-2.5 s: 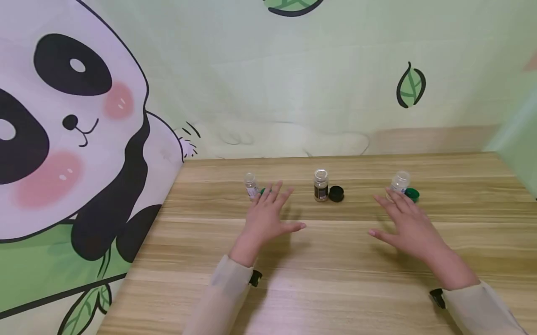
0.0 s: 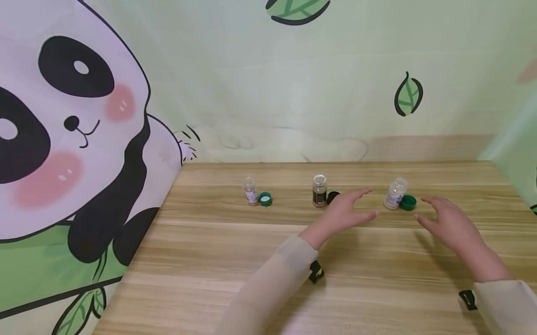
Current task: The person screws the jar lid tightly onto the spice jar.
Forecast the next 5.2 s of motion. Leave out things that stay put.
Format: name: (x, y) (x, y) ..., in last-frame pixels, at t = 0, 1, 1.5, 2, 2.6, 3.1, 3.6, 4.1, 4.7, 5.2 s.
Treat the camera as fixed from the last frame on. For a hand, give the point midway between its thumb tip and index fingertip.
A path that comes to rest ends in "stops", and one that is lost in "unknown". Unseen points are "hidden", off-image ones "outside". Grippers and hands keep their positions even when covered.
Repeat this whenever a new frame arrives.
green jar lid: (408, 202) (408, 202) (408, 202) (408, 202) (410, 200) (410, 200) (410, 200) (410, 202) (416, 201) (419, 197)
left hand: (364, 197) (369, 191) (376, 191) (384, 191) stops
right hand: (404, 204) (405, 198) (400, 196) (396, 196) (395, 196) (394, 196) (392, 198) (395, 200) (400, 198) (402, 195)

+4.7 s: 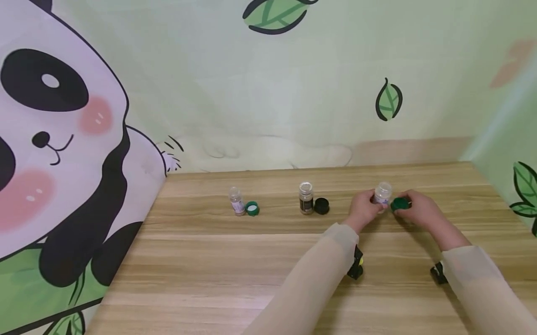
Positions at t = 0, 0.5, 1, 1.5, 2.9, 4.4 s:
green jar lid: (400, 204) (404, 200) (403, 198) (403, 191) (401, 187) (394, 184)
right hand: (386, 201) (388, 198) (387, 195) (386, 190) (383, 187) (375, 184)

